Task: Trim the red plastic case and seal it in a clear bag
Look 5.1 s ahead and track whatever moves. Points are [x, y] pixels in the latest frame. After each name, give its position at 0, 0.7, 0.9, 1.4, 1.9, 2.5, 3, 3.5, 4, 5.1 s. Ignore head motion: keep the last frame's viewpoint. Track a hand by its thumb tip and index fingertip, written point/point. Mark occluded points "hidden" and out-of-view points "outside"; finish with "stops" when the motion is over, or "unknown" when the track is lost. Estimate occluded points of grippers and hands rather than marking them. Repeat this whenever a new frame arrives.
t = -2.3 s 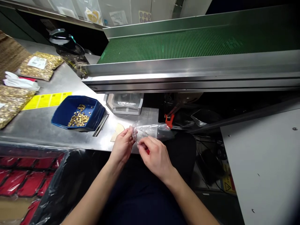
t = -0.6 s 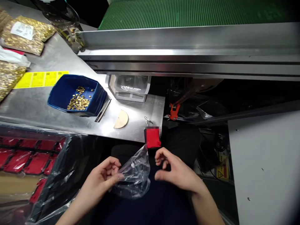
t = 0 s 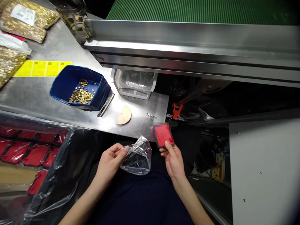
red and black plastic case: [164, 136] [164, 170] [168, 167] [172, 161] [178, 151] [163, 155] [166, 153] [160, 146] [156, 139] [148, 159]
clear plastic bag: [137, 157] [165, 151] [167, 149] [172, 149] [176, 146] [161, 147] [166, 147] [161, 144] [156, 137] [150, 161]
left hand: [129, 147]/[123, 156] [156, 150]/[148, 159] [156, 149]/[150, 158] [157, 153]/[158, 153] [170, 165]/[174, 166] [153, 153]/[153, 150] [168, 166]/[170, 168] [148, 141]/[147, 140] [151, 145]/[150, 137] [149, 170]/[155, 145]
right hand: [167, 142]/[165, 143] [171, 182]/[171, 187] [172, 178]/[172, 184] [172, 172]/[169, 176] [174, 162]/[173, 167] [162, 162]/[164, 168] [167, 163]/[166, 164] [165, 152]/[163, 154] [162, 142]/[159, 147] [166, 169]/[167, 148]

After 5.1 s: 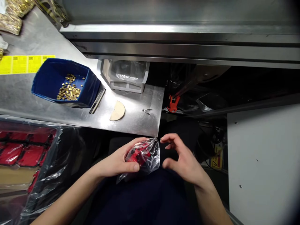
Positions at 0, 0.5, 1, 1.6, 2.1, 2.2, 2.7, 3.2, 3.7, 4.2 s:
red and black plastic case: [140, 156] [137, 168] [138, 162] [138, 161] [138, 165] [138, 165] [141, 166] [141, 168] [147, 166] [143, 172]
clear plastic bag: [143, 157] [139, 163] [139, 159] [139, 159] [139, 163] [140, 163] [142, 165] [142, 167] [148, 163] [143, 169]
left hand: [141, 167]/[149, 140] [140, 155]/[147, 156] [147, 154]/[148, 149] [149, 149]/[148, 149] [152, 156]/[154, 156] [150, 160]/[154, 155] [157, 156]/[155, 156] [158, 155]/[157, 159] [149, 169]/[158, 141] [143, 196]/[152, 146]
right hand: [159, 164]/[161, 143] [147, 155]/[145, 158] [148, 141]/[152, 141] [158, 157]/[145, 151] [149, 156]/[149, 157] [151, 155]/[151, 157] [152, 147]/[153, 149] [159, 157]/[150, 154] [161, 156]/[159, 156] [151, 157]/[159, 165]

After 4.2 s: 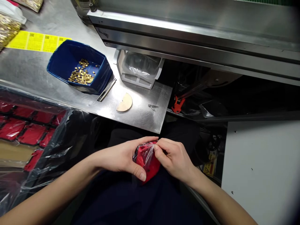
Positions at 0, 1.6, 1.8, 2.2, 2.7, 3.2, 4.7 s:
red and black plastic case: [147, 161] [153, 154] [147, 155] [153, 152] [155, 141] [145, 144] [143, 144]
clear plastic bag: [147, 158] [153, 154] [148, 154] [153, 151] [155, 142] [146, 143] [144, 141]
left hand: [147, 182]/[157, 138] [141, 142]/[147, 140] unknown
right hand: [156, 148]/[162, 157] [153, 165]/[163, 177] [147, 173]/[158, 182] [156, 148]/[153, 156] [163, 136]/[165, 146] [150, 159]/[155, 168] [147, 150]/[145, 147]

